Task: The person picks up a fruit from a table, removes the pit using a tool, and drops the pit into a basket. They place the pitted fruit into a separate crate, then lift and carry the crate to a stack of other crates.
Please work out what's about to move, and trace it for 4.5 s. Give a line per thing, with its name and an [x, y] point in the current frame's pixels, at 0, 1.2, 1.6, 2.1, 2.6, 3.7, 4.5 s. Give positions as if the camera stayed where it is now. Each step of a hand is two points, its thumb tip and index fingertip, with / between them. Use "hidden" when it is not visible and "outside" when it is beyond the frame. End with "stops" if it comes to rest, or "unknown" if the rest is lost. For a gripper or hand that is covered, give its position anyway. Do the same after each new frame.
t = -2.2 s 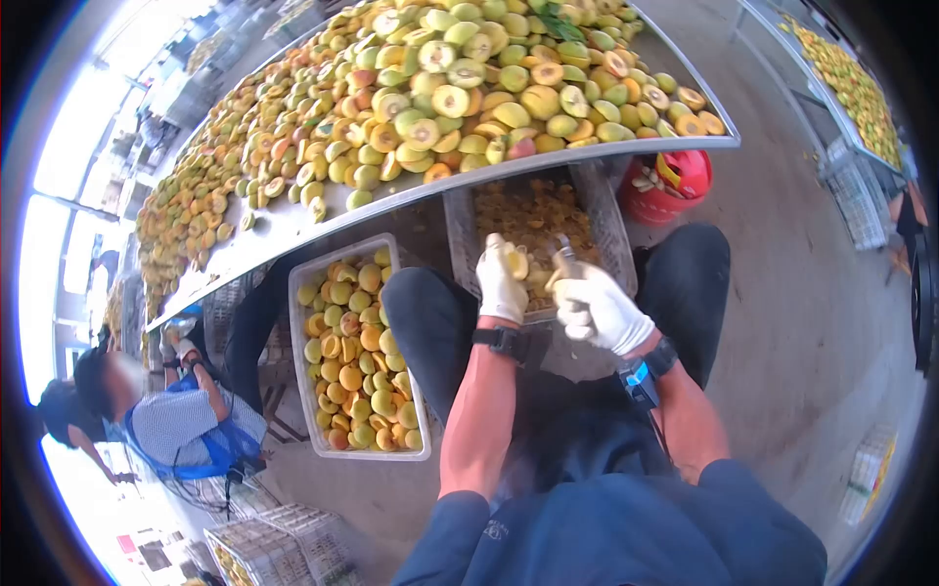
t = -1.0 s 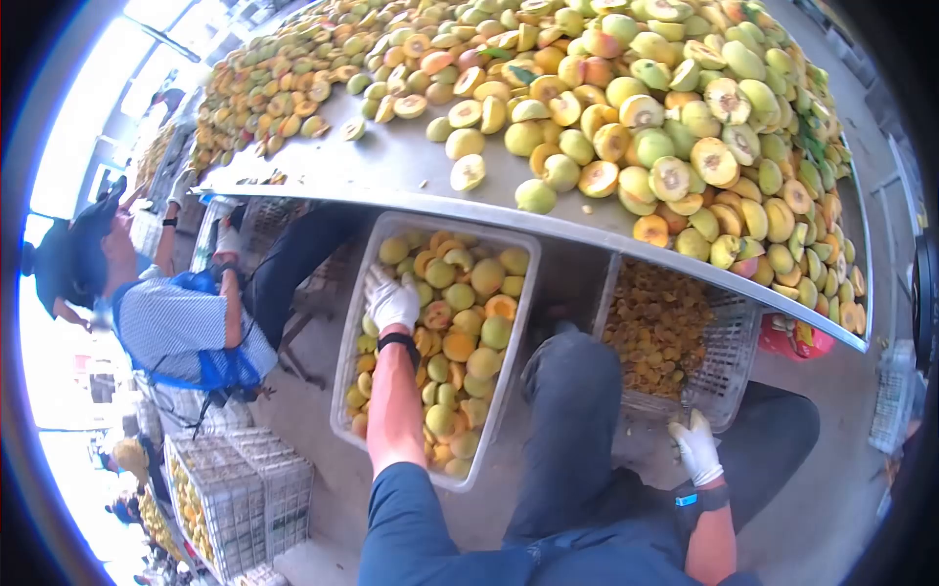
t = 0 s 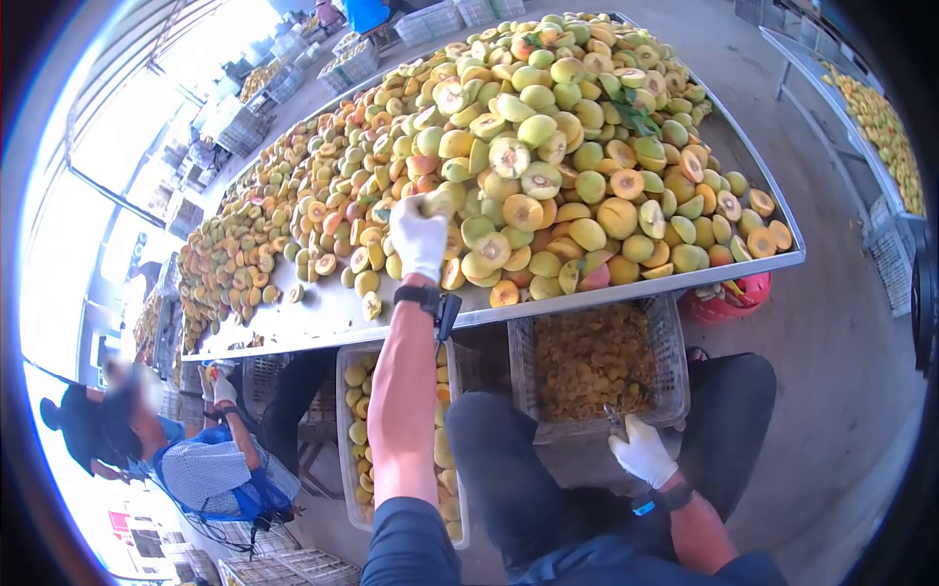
metal pitting tool: [615, 422] [587, 466] [583, 460] [583, 461] [592, 467] [612, 466] [635, 387]
yellow-green peach half: [437, 205] [571, 450] [571, 451] [575, 453] [582, 447] [605, 435] [576, 383]
left hand: [440, 205]/[426, 197] [545, 433]/[581, 422] [549, 438]/[580, 422] [564, 430]/[580, 428] [585, 423]/[600, 421] [592, 422]/[606, 416] [582, 382]/[574, 367]
right hand: [611, 437]/[625, 434] [593, 478]/[601, 467] [589, 475]/[593, 460] [583, 477]/[585, 459] [587, 488]/[589, 484] [607, 490]/[615, 488] [631, 407]/[635, 390]

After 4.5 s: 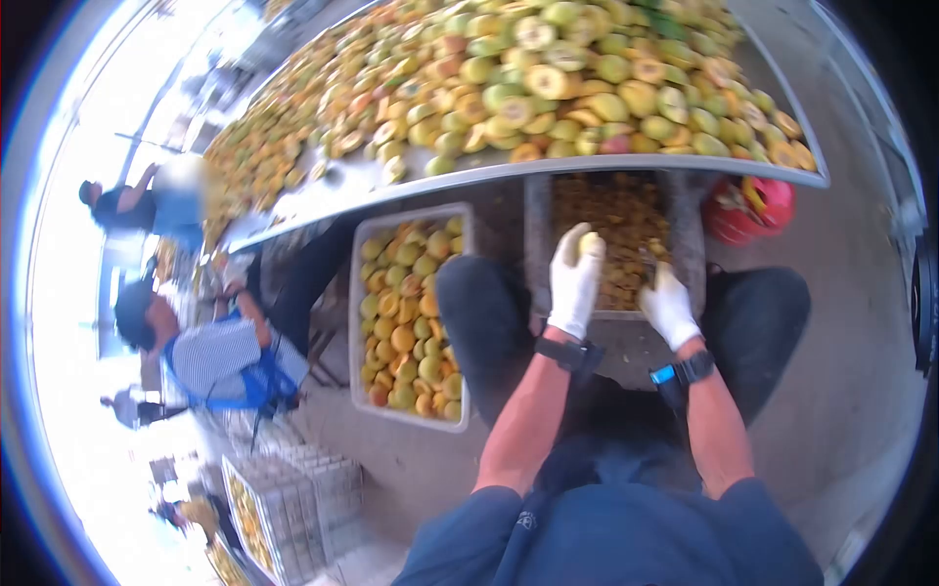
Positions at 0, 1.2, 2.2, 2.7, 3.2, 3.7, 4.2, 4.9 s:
metal pitting tool: [650, 268] [643, 292] [646, 270] [607, 311] [603, 309] [605, 307] [605, 300] [608, 307]
yellow-green peach half: [590, 245] [392, 271] hidden hidden hidden hidden hidden hidden
yellow-green peach half: [515, 111] [515, 111] [525, 154] [590, 283] [589, 287] [599, 286] [599, 276] [609, 276]
left hand: [595, 242]/[589, 230] [406, 266]/[403, 268] [527, 151]/[532, 147] [567, 261]/[602, 257] [572, 269]/[601, 260] [583, 263]/[612, 266] [582, 261]/[604, 252] [595, 255]/[614, 258]
right hand: [644, 287]/[649, 273] [639, 320]/[644, 306] [646, 294]/[652, 266] [611, 324]/[617, 305] [602, 323]/[605, 310] [605, 325]/[608, 308] [601, 314]/[607, 306] [604, 331]/[597, 313]

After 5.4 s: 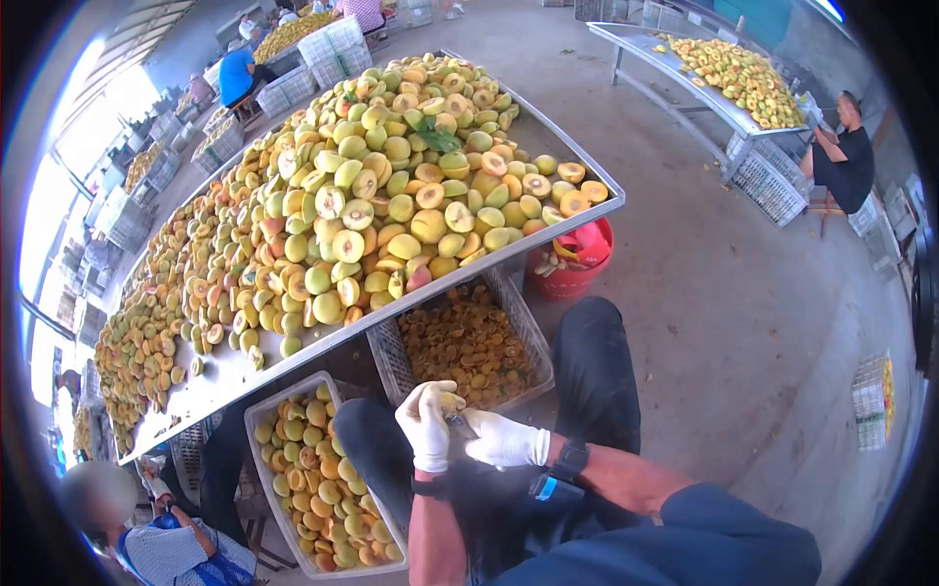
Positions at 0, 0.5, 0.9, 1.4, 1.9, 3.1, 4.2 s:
metal pitting tool: [461, 426] [465, 429] [468, 434] [467, 429] [468, 426] [480, 434] [497, 392]
yellow-green peach half: [448, 403] [449, 407] [451, 410] [453, 414] [455, 406] [477, 421] [318, 510]
left hand: [429, 388]/[448, 386] [439, 395]/[451, 391] [443, 401]/[450, 394] [442, 396]/[463, 402] [435, 391]/[455, 395] [476, 405]/[492, 416] [325, 501]/[308, 508]
right hand: [467, 445]/[459, 438] [472, 460]/[465, 452] [475, 463]/[473, 455] [477, 460]/[471, 451] [481, 444]/[466, 430] [490, 457]/[491, 452] [504, 414]/[502, 400]

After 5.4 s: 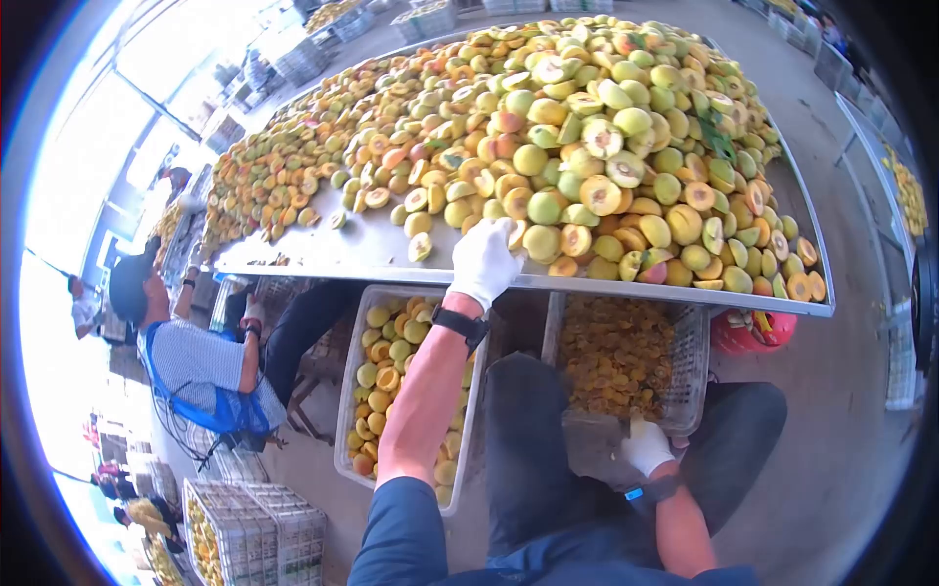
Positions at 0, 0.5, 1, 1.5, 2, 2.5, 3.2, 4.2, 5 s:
metal pitting tool: [635, 416] [640, 411] [645, 405] [612, 451] [606, 445] [615, 445] [605, 462] [666, 386] [643, 408]
yellow-orange peach half: [541, 243] [530, 238] [593, 396] [598, 427] [597, 432] [603, 438] [606, 436] [612, 361] [381, 312]
left hand: [520, 251]/[509, 228] [546, 254]/[515, 231] [586, 403]/[605, 366] [585, 402]/[621, 411] [588, 409]/[618, 421] [603, 414]/[618, 438] [607, 420]/[623, 425] [620, 359]/[611, 345] [399, 311]/[386, 301]
right hand: [627, 439]/[632, 421] [624, 437]/[630, 425] [639, 430]/[640, 411] [618, 464]/[624, 449] [608, 456]/[608, 443] [617, 464]/[615, 453] [604, 484]/[601, 471] [658, 409]/[664, 391] [636, 432]/[641, 416]

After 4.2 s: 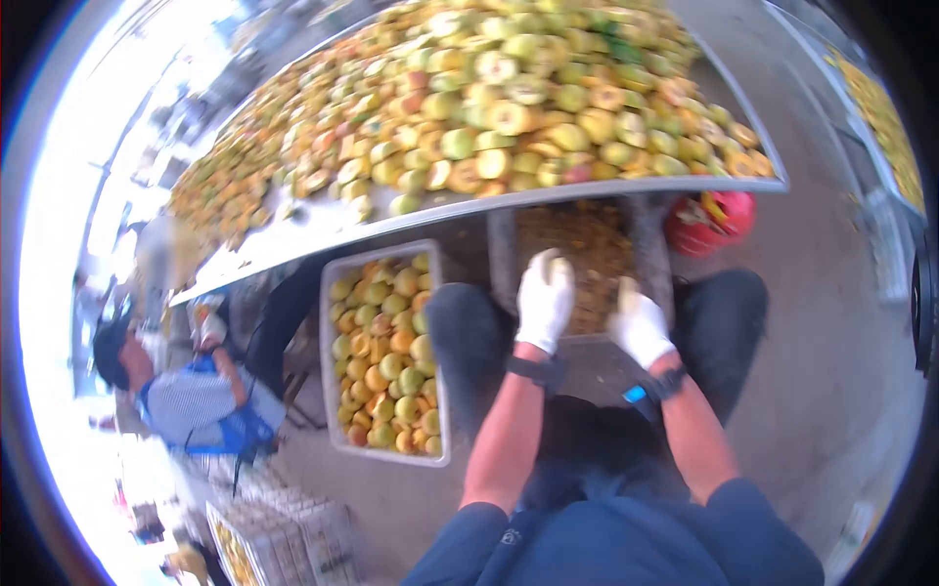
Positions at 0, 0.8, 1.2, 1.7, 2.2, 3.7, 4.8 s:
metal pitting tool: [622, 286] [608, 316] [602, 326] [598, 316] [591, 302] [576, 354] [580, 330]
yellow-orange peach half: [556, 268] [342, 284] hidden hidden hidden hidden hidden
pale green peach half: [361, 209] [361, 209] [361, 209] [350, 207] [401, 231] [572, 330] [568, 307]
left hand: [562, 262]/[551, 252] [358, 278]/[345, 273] [328, 263]/[329, 263] [372, 203]/[361, 205] [406, 239]/[409, 218] [567, 306]/[585, 326] [553, 279]/[580, 298]
right hand: [620, 310]/[622, 291] [607, 340]/[609, 324] [607, 343]/[609, 331] [604, 345]/[609, 333] [595, 324]/[599, 309] [576, 380]/[569, 366] [582, 357]/[584, 352]

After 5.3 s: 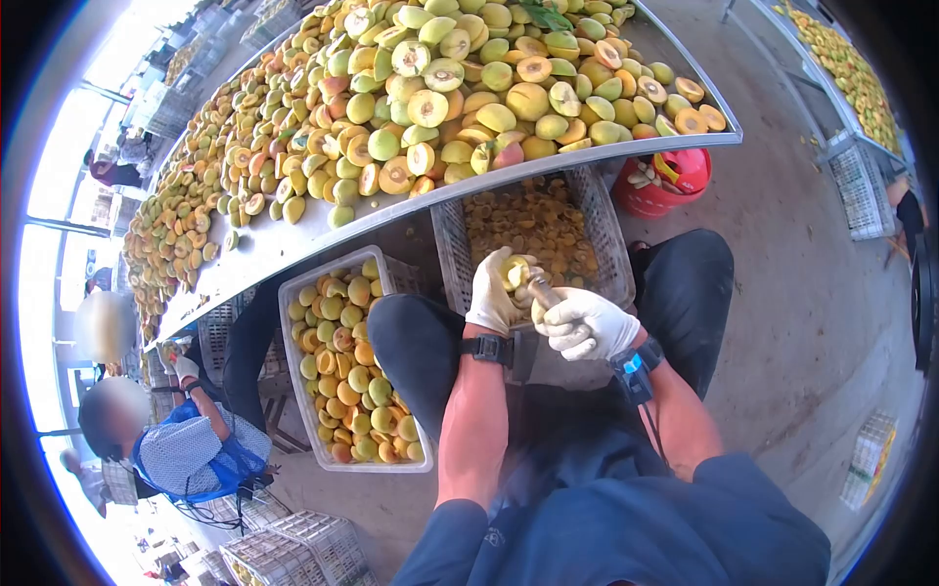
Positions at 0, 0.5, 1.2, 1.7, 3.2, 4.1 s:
metal pitting tool: [541, 290] [568, 298] [426, 240] [503, 248] [544, 291] hidden
pale green peach half: [518, 274] [333, 306] [382, 255] [314, 292] [342, 279] hidden
left hand: [508, 249]/[528, 260] [312, 294]/[339, 285] [358, 243]/[391, 251] [317, 279]/[324, 284] [352, 272]/[349, 283] [342, 239]/[342, 244]
right hand: [551, 317]/[547, 314] [572, 325]/[572, 304] [403, 265]/[415, 253] [506, 266]/[507, 257] [547, 306]/[549, 299] [570, 327]/[572, 308]

